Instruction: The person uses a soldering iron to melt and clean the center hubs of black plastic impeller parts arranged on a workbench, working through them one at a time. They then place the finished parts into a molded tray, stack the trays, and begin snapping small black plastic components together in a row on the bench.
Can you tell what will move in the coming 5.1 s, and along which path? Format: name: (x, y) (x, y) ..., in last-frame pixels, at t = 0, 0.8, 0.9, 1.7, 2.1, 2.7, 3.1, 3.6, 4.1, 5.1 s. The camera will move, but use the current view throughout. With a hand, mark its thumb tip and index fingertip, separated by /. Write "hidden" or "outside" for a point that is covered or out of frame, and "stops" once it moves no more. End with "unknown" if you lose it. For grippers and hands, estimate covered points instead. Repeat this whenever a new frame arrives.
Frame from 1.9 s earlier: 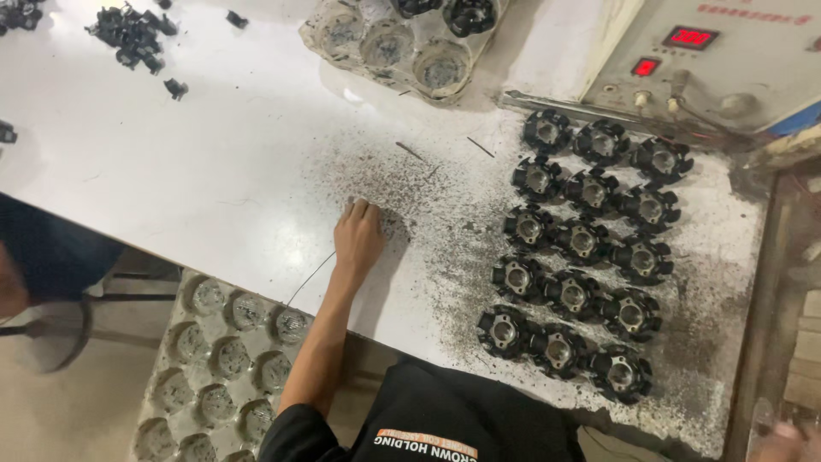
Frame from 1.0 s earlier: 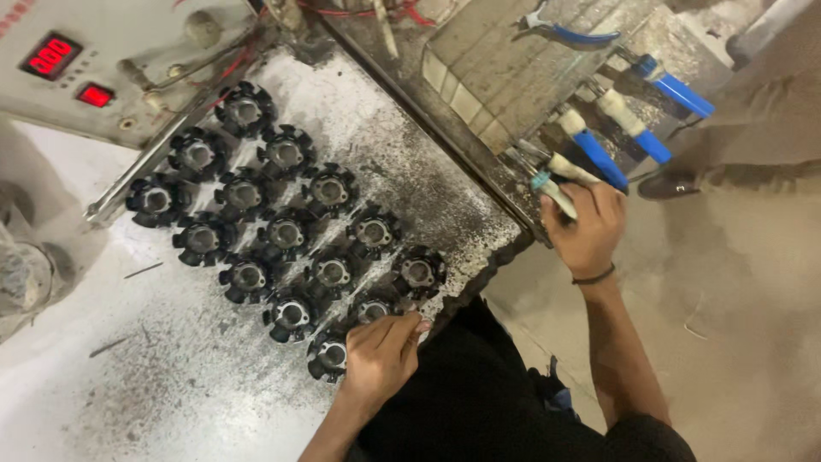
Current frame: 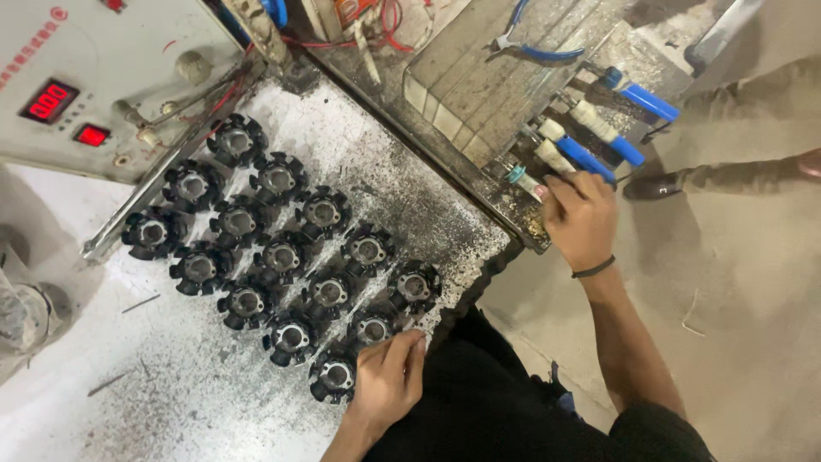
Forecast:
blue soldering iron with long taped grip: (599, 127) (562, 217) (505, 244) (347, 283) (473, 292) (461, 328) (436, 335) (424, 272) (378, 262) (340, 210)
left hand: (422, 343)/(421, 340) (396, 307)/(386, 304) (393, 303)/(389, 299) (212, 404)/(214, 387) (315, 328)/(316, 301) (345, 335)/(344, 320) (354, 330)/(354, 316) (265, 302)/(262, 277) (298, 289)/(300, 271) (244, 245)/(244, 225)
right hand: (539, 191)/(547, 181) (559, 232)/(583, 219) (506, 256)/(526, 242) (401, 268)/(349, 248) (477, 291)/(470, 275) (452, 325)/(452, 309) (425, 332)/(427, 310) (423, 268)/(426, 258) (373, 264)/(380, 246) (337, 208)/(349, 197)

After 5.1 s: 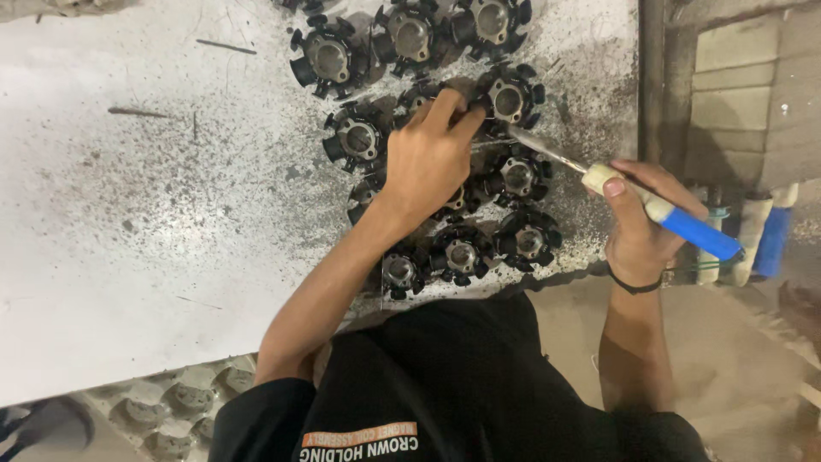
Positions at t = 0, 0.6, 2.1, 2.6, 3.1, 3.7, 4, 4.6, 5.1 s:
blue soldering iron with long taped grip: (634, 196) (622, 177) (617, 46) (647, 14) outside outside outside outside outside
thin solder wire: hidden hidden (391, 214) (366, 175) (368, 186) (361, 184) (335, 191) (331, 211) (344, 212)
left hand: (460, 131)/(482, 110) (473, 138)/(489, 119) (473, 47)/(489, 25) outside outside outside outside outside outside
right hand: (615, 182)/(622, 171) (583, 160)/(604, 139) (580, 51)/(591, 25) (628, 7)/outside outside outside outside outside outside

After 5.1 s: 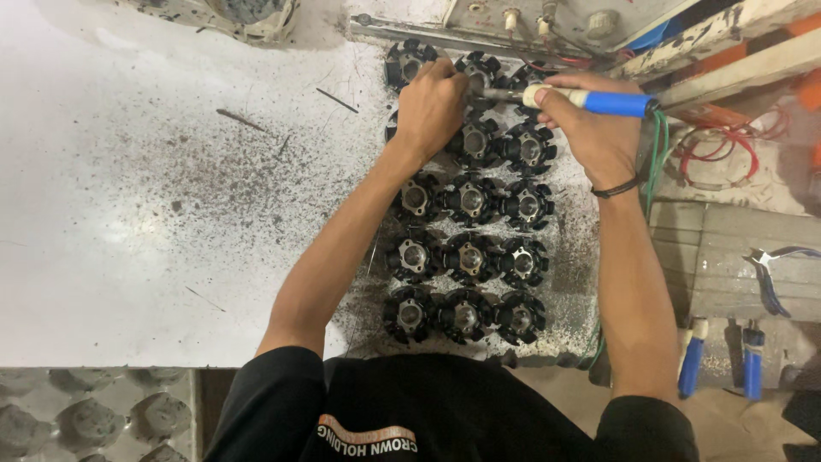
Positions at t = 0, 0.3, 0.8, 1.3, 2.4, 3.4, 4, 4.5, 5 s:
blue soldering iron with long taped grip: (567, 99) (594, 116) (571, 129) (566, 126) (554, 196) (557, 284) (563, 277) (553, 356) (547, 357)
thin solder wire: (373, 254) (370, 250) (373, 252) (376, 253) (380, 296) hidden hidden hidden hidden
left hand: (461, 93)/(464, 89) (448, 90)/(453, 81) (451, 100)/(459, 91) (464, 96)/(472, 88) (451, 165)/(460, 155) (438, 223)/(452, 212) (447, 217)/(455, 208) (439, 286)/(453, 272) (446, 287)/(459, 274)
right hand: (543, 92)/(544, 81) (571, 107)/(573, 91) (550, 127)/(554, 107) (544, 124)/(551, 104) (533, 187)/(542, 170) (540, 274)/(549, 255) (545, 266)/(555, 245) (539, 349)/(549, 329) (528, 346)/(540, 325)

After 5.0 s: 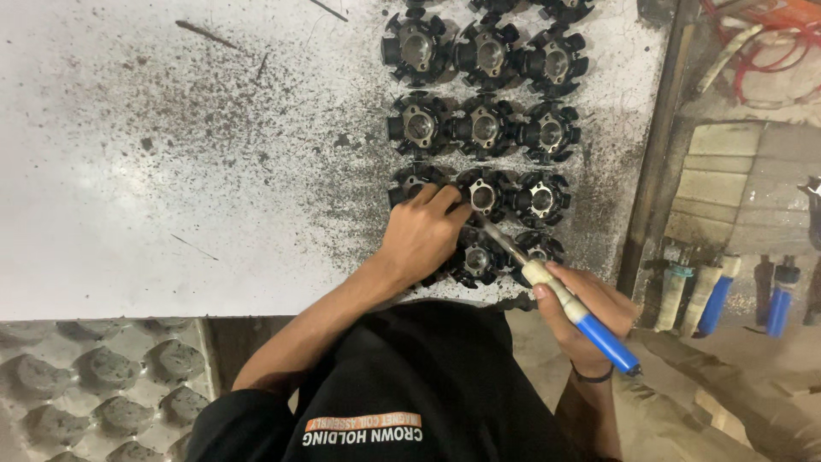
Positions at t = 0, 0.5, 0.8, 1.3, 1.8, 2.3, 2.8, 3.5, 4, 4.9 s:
blue soldering iron with long taped grip: (559, 295) (584, 294) (556, 362) (557, 369) (564, 373) (546, 368) (562, 361) (501, 363) (472, 370) (516, 294)
left hand: (450, 223)/(464, 209) (440, 219)/(454, 206) (424, 286)/(450, 259) (440, 282)/(452, 268) (431, 284)/(447, 269) (443, 287)/(458, 273) (445, 286)/(454, 272) (378, 280)/(386, 267) (382, 293)/(394, 274) (381, 227)/(391, 210)
right hand: (539, 284)/(554, 262) (565, 284)/(575, 263) (544, 350)/(554, 331) (538, 357)/(552, 337) (545, 361)/(558, 342) (527, 355)/(541, 335) (543, 348)/(557, 327) (483, 355)/(493, 334) (456, 348)/(467, 336) (508, 294)/(518, 271)

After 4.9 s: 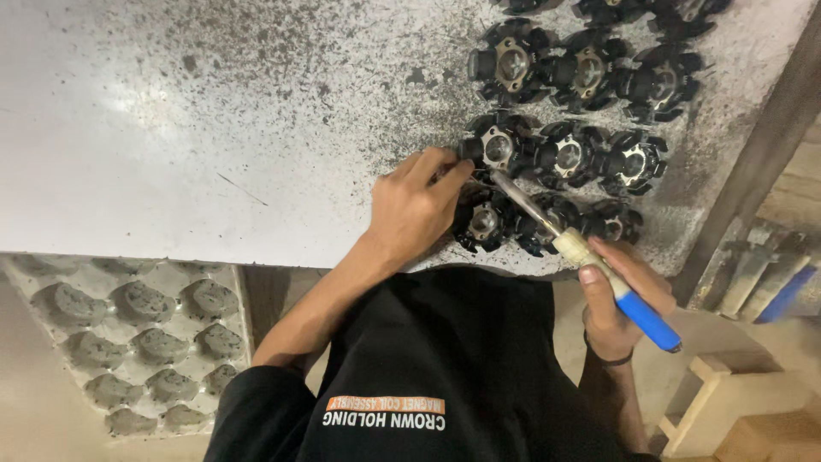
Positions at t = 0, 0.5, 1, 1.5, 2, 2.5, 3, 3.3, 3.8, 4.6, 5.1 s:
blue soldering iron with long taped grip: (597, 268) (582, 260) (638, 222) (617, 178) (602, 164) (658, 145) (659, 57) (652, 29) outside outside outside
thin solder wire: hidden hidden hidden hidden hidden hidden (368, 214) (368, 214) (369, 204) (371, 189) (373, 196)
left hand: (452, 182)/(468, 164) (463, 187)/(474, 170) (471, 174)/(474, 154) (461, 97)/(475, 81) (475, 94)/(484, 80) (472, 78)/(488, 72) outside outside outside outside outside
right hand: (588, 268)/(602, 243) (570, 251)/(585, 224) (636, 215)/(635, 196) (618, 177)/(631, 155) (598, 157)/(614, 137) (659, 127)/(667, 105) (651, 64)/(674, 38) (649, 36)/(660, 6) outside outside outside

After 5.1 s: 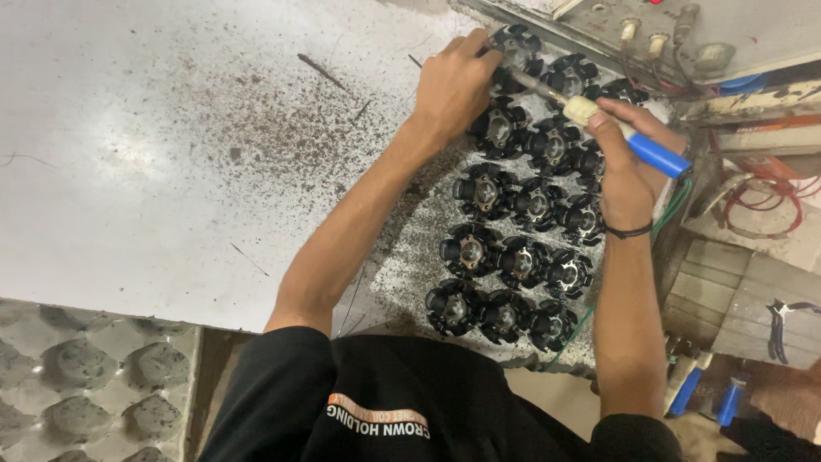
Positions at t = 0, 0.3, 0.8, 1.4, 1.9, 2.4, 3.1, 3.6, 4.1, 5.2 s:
blue soldering iron with long taped grip: (604, 123) (605, 107) (644, 127) outside (744, 404) (744, 404) (744, 404) (744, 404) hidden hidden
blue soldering iron with short cream collar: (691, 380) (691, 380) (691, 380) (691, 380) (691, 380) (697, 419) (557, 313) (613, 370) (553, 402) (534, 408)
thin solder wire: (358, 282) (360, 280) (369, 257) (351, 242) (416, 321) (532, 398) hidden hidden (440, 312) hidden
left hand: (481, 76)/(491, 64) (492, 72)/(495, 66) (473, 47)/(475, 42) (442, 50)/(450, 52) (452, 255)/(466, 259) (535, 396)/(538, 396) (528, 324)/(537, 327) (463, 320)/(490, 319) (425, 320)/(440, 310) (425, 336)/(444, 319)
right hand: (594, 119)/(601, 105) (595, 99)/(603, 87) (638, 119)/(637, 105) outside (702, 395)/(691, 378) (674, 415)/(684, 420) (488, 402)/(520, 361) (619, 386)/(591, 337) (533, 402)/(521, 367) (503, 398)/(505, 377)

